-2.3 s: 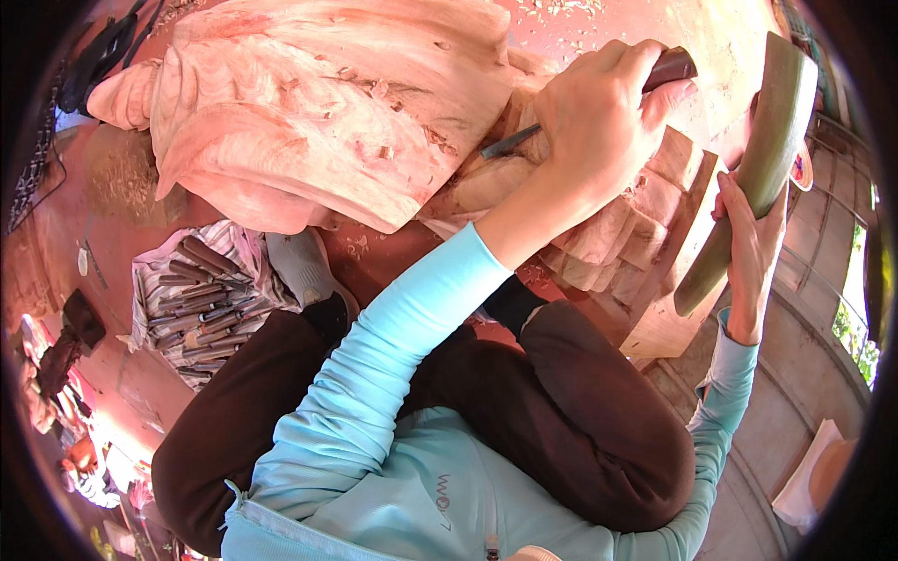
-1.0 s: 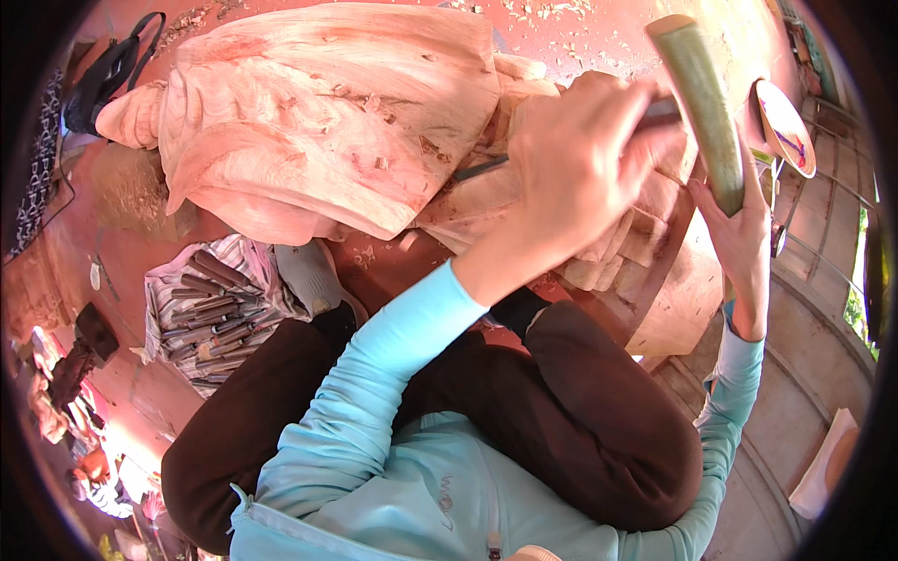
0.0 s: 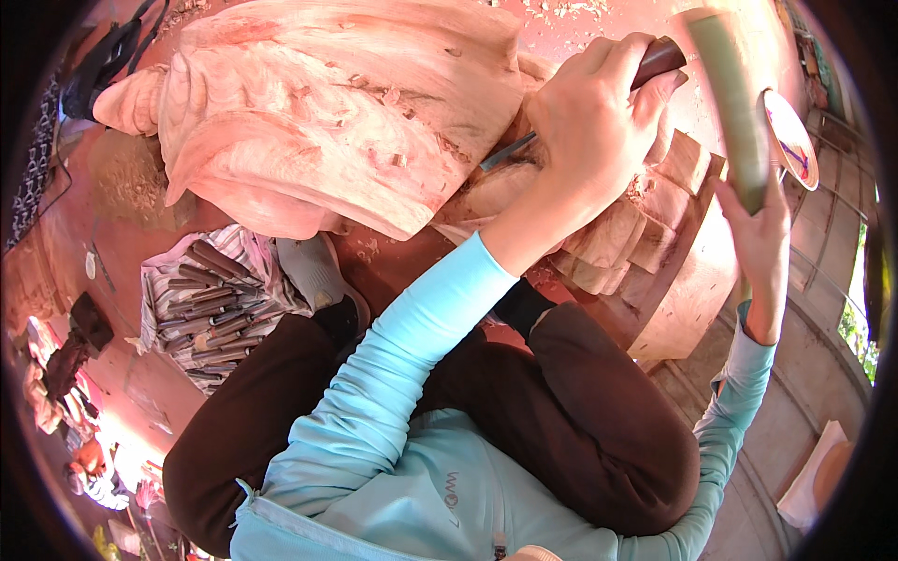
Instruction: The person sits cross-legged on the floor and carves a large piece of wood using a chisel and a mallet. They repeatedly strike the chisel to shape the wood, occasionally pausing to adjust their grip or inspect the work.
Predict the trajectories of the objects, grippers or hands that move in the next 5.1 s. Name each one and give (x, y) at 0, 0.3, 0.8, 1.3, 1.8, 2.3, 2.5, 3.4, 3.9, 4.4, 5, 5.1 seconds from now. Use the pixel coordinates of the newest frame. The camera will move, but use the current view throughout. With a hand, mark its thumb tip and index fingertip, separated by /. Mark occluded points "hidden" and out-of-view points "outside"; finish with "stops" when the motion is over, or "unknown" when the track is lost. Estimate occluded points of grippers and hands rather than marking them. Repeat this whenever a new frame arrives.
chisel with dark wooden handle: (586, 108) (583, 110) (597, 187) (611, 141) (603, 143) (603, 132) (600, 128) (586, 129) (585, 130) (565, 191) (385, 275) (392, 274)
long green wooden mallet stick: (748, 161) (735, 156) (747, 172) (759, 186) (768, 188) (744, 178) (736, 172) (724, 175) (718, 171) (721, 181) (726, 203) (725, 205)
left hand: (670, 87)/(649, 54) (661, 87)/(645, 53) (703, 216)/(700, 155) (707, 151)/(699, 108) (697, 143)/(685, 100) (698, 125)/(684, 87) (694, 123)/(677, 84) (679, 116)/(658, 84) (672, 115)/(655, 80) (628, 203)/(587, 87) (447, 279)/(439, 258) (454, 280)/(444, 256)
right hand: (724, 175)/(750, 126) (719, 169)/(745, 121) (712, 183)/(738, 146) (717, 198)/(739, 170) (730, 188)/(744, 178) (715, 187)/(746, 155) (714, 189)/(740, 149) (703, 191)/(738, 142) (702, 193)/(730, 138) (698, 205)/(723, 155) (708, 201)/(713, 181) (707, 203)/(714, 176)

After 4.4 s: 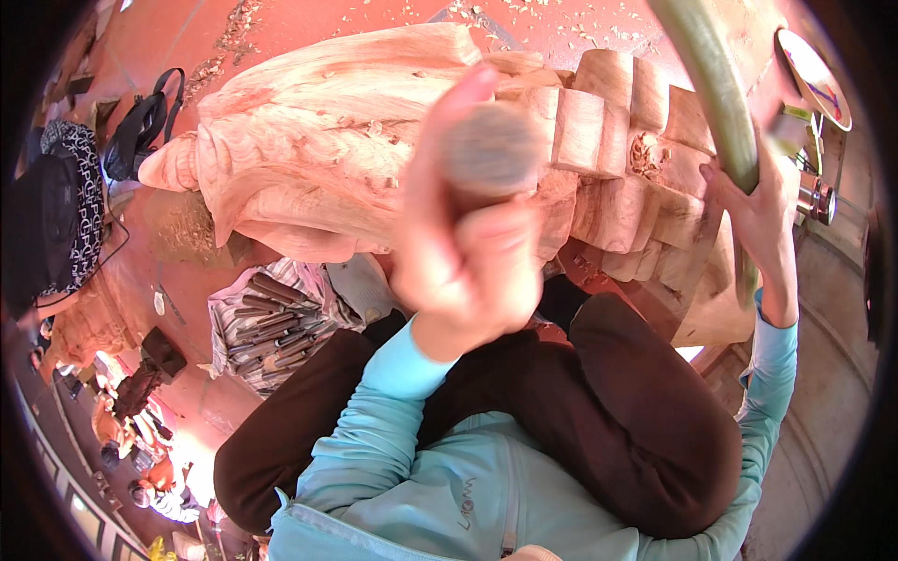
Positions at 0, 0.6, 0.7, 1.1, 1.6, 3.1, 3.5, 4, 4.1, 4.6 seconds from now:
chisel with dark wooden handle: (480, 182) (410, 286) (416, 284) (439, 261) (432, 242) (475, 140) (437, 186) (485, 271) (477, 286) (423, 236)
long green wooden mallet stick: (732, 133) (748, 157) stops
left hand: (551, 177)/(482, 78) (471, 284)/(457, 265) (477, 283)/(461, 262) (508, 264)/(501, 205) (511, 247)/(508, 183) (568, 159)/(512, 93) (459, 150)/(440, 163) (543, 276)/(507, 271) (529, 290)/(492, 300) (461, 195)/(446, 224)
right hand: (715, 165)/(728, 103) (727, 159)/(729, 136) (727, 161)/(730, 131) (729, 160)/(731, 143) (729, 159)/(729, 130) stops

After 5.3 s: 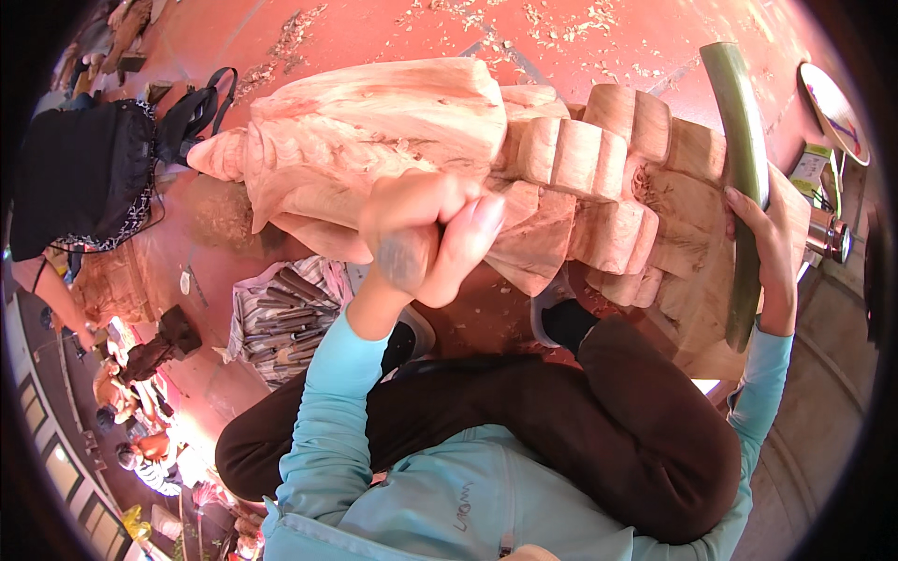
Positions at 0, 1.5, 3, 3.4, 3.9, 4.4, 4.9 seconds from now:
chisel with dark wooden handle: (424, 234) (569, 59) (574, 60) (587, 68) (585, 71) (570, 67) (564, 66)
long green wooden mallet stick: (748, 188) (720, 43) (718, 49) (728, 58) (722, 56) (715, 51) (703, 40)
left hand: (483, 198)/(439, 228) outside/(601, 14) outside/(605, 7) (619, 7)/(613, 31) (615, 19)/(610, 43) (603, 7)/(604, 33) outside/(596, 19)
right hand: (731, 190)/(734, 159) (697, 60)/(701, 24) (690, 58)/(696, 24) (708, 74)/(707, 33) (702, 76)/(697, 29) (696, 68)/(696, 27) (687, 58)/(684, 16)

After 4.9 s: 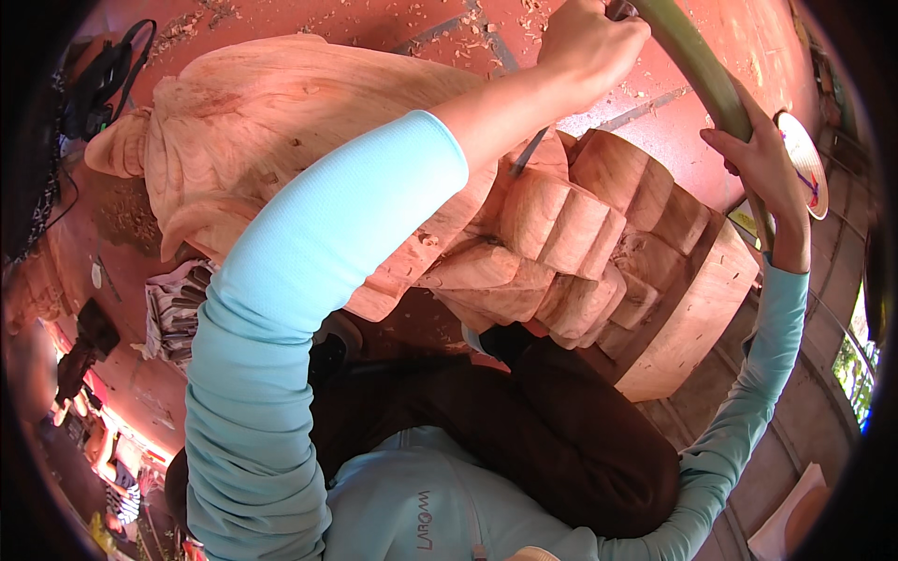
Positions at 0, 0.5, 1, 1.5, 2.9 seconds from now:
long green wooden mallet stick: (730, 112) (735, 121) (726, 116) (733, 121) (745, 128)
left hand: (644, 20)/(629, 51) (663, 50)/(636, 60) (640, 24)/(623, 50) (635, 5)/(611, 22) (646, 12)/(631, 37)

